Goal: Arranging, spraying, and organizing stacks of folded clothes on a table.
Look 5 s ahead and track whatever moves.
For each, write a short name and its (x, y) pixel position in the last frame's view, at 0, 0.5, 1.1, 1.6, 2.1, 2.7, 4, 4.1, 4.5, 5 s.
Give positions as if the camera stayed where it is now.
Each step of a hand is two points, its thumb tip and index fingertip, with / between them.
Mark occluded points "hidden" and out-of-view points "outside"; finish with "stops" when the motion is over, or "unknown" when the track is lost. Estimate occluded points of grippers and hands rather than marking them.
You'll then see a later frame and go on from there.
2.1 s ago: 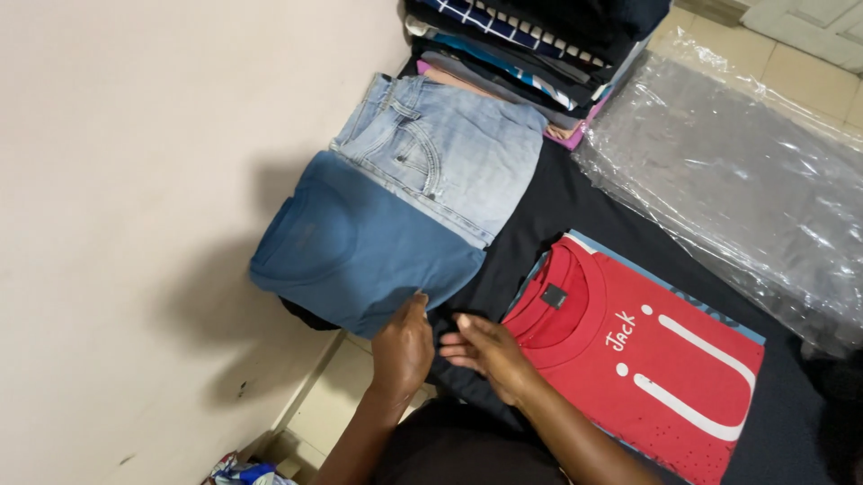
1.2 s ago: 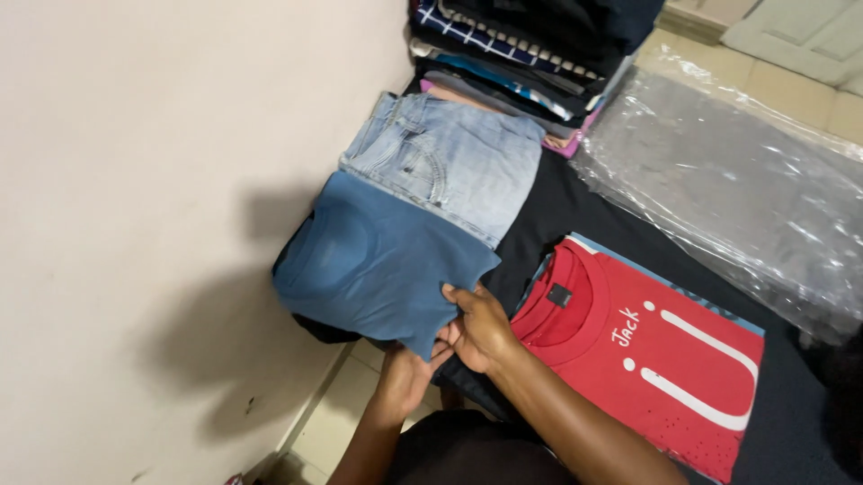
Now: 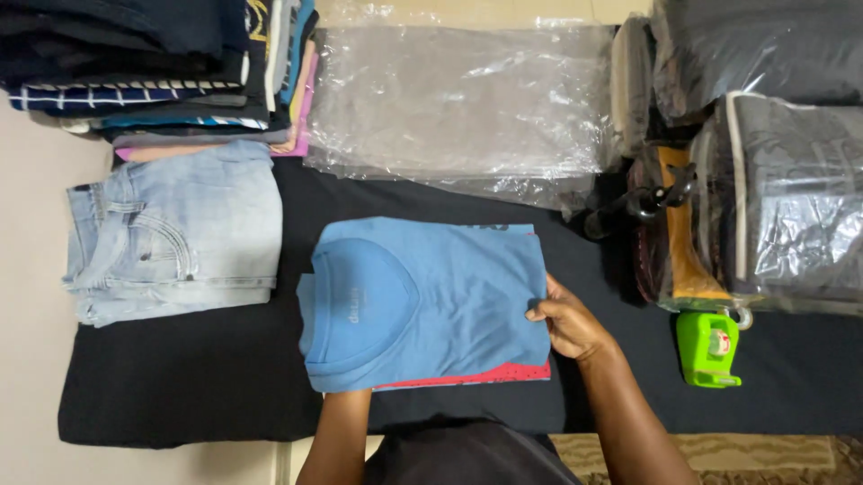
light blue folded V-neck T-shirt: (425, 303) (437, 308) (441, 307) stops
black spray bottle: (634, 209) (634, 209) (634, 209) (634, 209) (634, 209) (634, 209) (634, 209) (634, 209) (634, 209) (662, 204)
left hand: (326, 298)/(364, 284) (300, 305)/(341, 296) (352, 372)/(339, 325) (308, 335)/(280, 300) (438, 272)/(415, 236) (409, 281)/(376, 249) (424, 272)/(396, 237) (418, 272)/(389, 239) (405, 277)/(373, 244) (401, 278)/(366, 246)
right hand: (533, 317)/(518, 264) (538, 313)/(548, 251) (546, 355)/(544, 311) (579, 338)/(575, 308) (468, 271)/(490, 232) (495, 274)/(528, 233) (468, 280)/(490, 240) (494, 274)/(518, 237) (564, 268)/(592, 244) (666, 183)/(732, 159)

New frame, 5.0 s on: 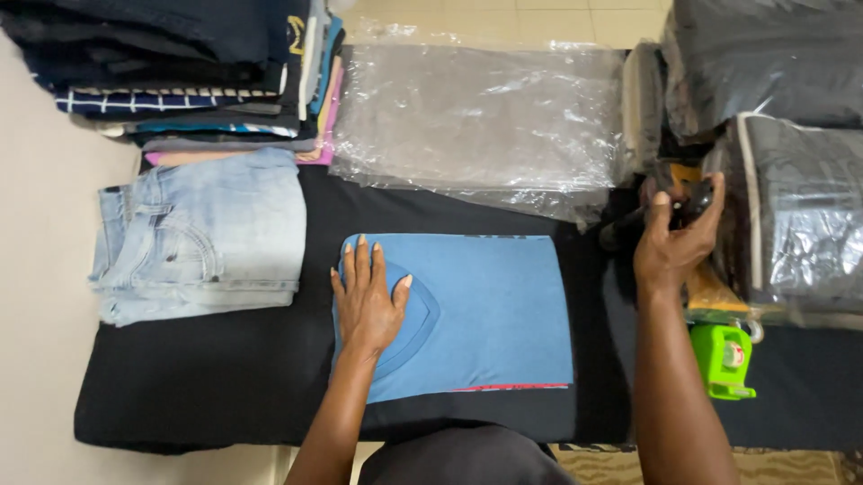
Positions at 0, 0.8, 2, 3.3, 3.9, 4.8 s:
black spray bottle: (661, 216) (484, 318) (569, 371) (479, 424) (450, 401) (479, 373)
left hand: (408, 279)/(374, 247) (395, 270)/(352, 241) (393, 272)/(352, 243) (343, 404)/(357, 381) (343, 406)/(345, 371) (369, 320)/(349, 286)
right hand: (666, 195)/(728, 173) (418, 264)/(416, 268) (542, 291)/(530, 287) (425, 361)/(425, 339) (383, 346)/(385, 321) (439, 296)/(444, 273)

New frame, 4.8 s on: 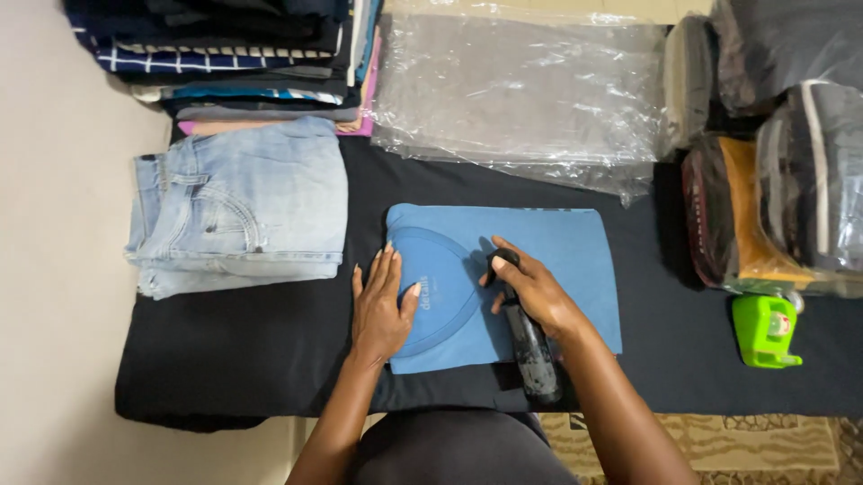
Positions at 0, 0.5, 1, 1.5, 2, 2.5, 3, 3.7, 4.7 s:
black spray bottle: (527, 337) (568, 343) (611, 364) (637, 385) (678, 383) (743, 170) (738, 176) (695, 189) (692, 185)
left hand: (417, 286)/(394, 253) (424, 280)/(397, 247) (542, 257)/(542, 221) (622, 232)/(620, 206) (620, 227)/(605, 199) (628, 260)/(605, 223) (628, 259)/(604, 221) (607, 272)/(587, 230) (505, 272)/(475, 234)
right hand: (493, 259)/(491, 239) (549, 268)/(547, 243) (604, 283)/(605, 260) (628, 309)/(625, 283) (650, 334)/(626, 310) (750, 152)/(783, 119) (722, 198)/(797, 180) (683, 178)/(708, 171) (648, 219)/(724, 213)

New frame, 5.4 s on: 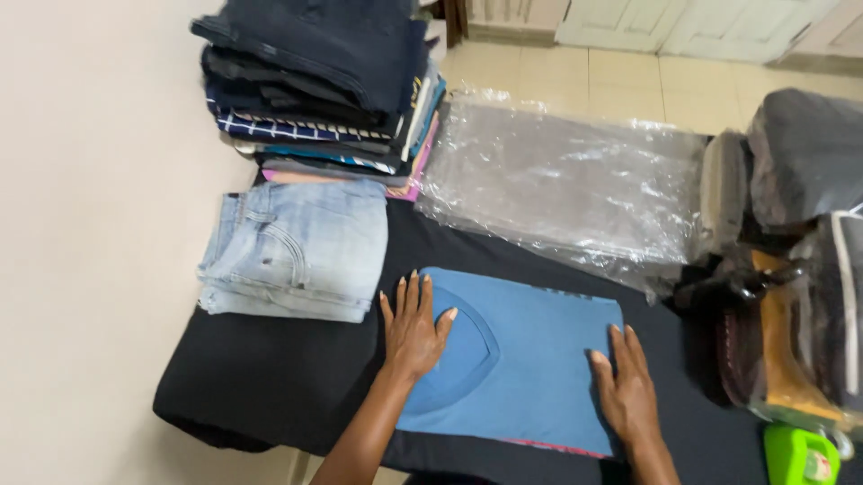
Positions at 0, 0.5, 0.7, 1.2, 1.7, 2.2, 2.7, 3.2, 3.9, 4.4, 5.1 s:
dark folded jeans bundle: (317, 43) (317, 43) (317, 43) (319, 36) (309, 33) (304, 32) (246, 103) (254, 260) (278, 272) (269, 263) (269, 263)
navy folded shirt with white label: (303, 105) (303, 105) (303, 105) (303, 105) (303, 105) (303, 105) (303, 105) (303, 105) (303, 105) (303, 105) (297, 65)
left hand: (453, 310)/(424, 278) (398, 191)/(378, 162) (377, 152)/(365, 136) (358, 133)/(366, 123) (340, 119)/(341, 102) (259, 64)/(283, 36) (233, 137)/(255, 111) (201, 235)/(222, 212) (190, 293)/(209, 274) (186, 233)/(184, 224) (327, 119)/(347, 110)
right hand: (597, 354)/(616, 329) (498, 180)/(502, 161) (442, 99)/(442, 99) (399, 55)/(401, 75) (368, 35)/(364, 53) (353, 54)/(351, 52) (306, 170)/(315, 110) (316, 296)/(313, 242) (319, 308)/(328, 272) (411, 117)/(419, 120) (393, 60)/(397, 66)

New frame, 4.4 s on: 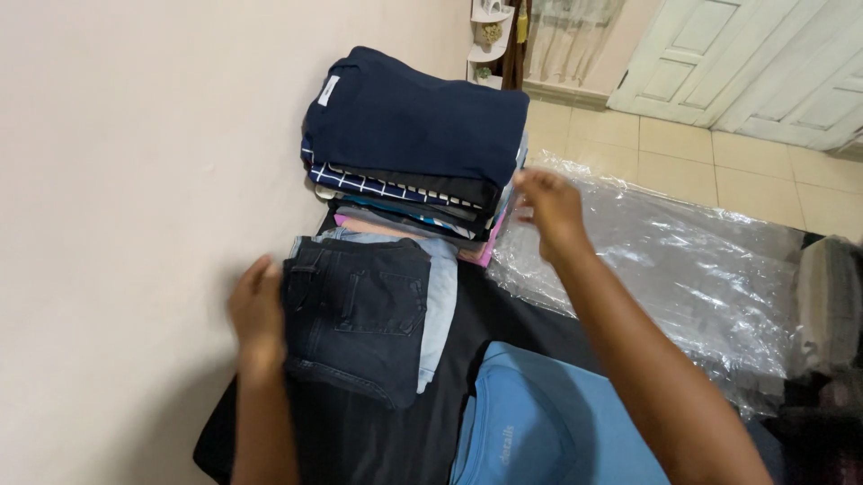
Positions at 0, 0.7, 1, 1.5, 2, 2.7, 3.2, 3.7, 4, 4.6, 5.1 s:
navy folded shirt with white label: (418, 121) (408, 117) (407, 117) (414, 104) (440, 135) (532, 407) (611, 479) (608, 467) (604, 468) (596, 463) (620, 473)
left hand: (272, 270)/(269, 258) (438, 175)/(452, 165) (434, 139)/(463, 157) (434, 154)/(440, 141) (408, 116)/(437, 101) (468, 296)/(506, 296) (481, 400)/(522, 412) (503, 440)/(511, 400) (502, 440)/(505, 392) (527, 362)/(505, 317) (533, 465)/(521, 412)
right hand: (516, 179)/(520, 182) (505, 121)/(510, 128) (503, 117)/(508, 131) (478, 82)/(477, 77) (514, 151)/(521, 104) (640, 451)/(635, 411) outside/(741, 473) outside/(751, 466) outside/(758, 476) (716, 435)/(737, 404) outside

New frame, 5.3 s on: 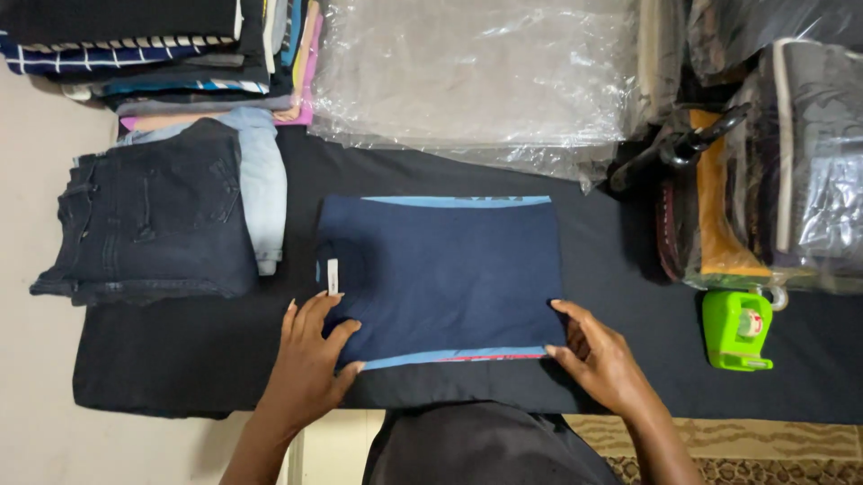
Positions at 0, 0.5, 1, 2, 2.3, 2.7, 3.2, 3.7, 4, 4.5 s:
left hand: (364, 371)/(358, 323) (338, 361)/(335, 361) (432, 272)/(424, 230) (444, 268)/(424, 223) (415, 287)/(384, 241) (367, 301)/(330, 260) (433, 275)/(405, 233) (404, 266)/(374, 231) (441, 244)/(411, 209) (428, 248)/(396, 216)
right hand: (547, 359)/(553, 303) (567, 350)/(558, 332) (488, 269)/(487, 244) (437, 293)/(454, 236) (467, 314)/(486, 258) (499, 340)/(531, 273) (437, 301)/(448, 244) (488, 306)/(517, 245) (443, 289)/(463, 228) (562, 237)/(592, 209)

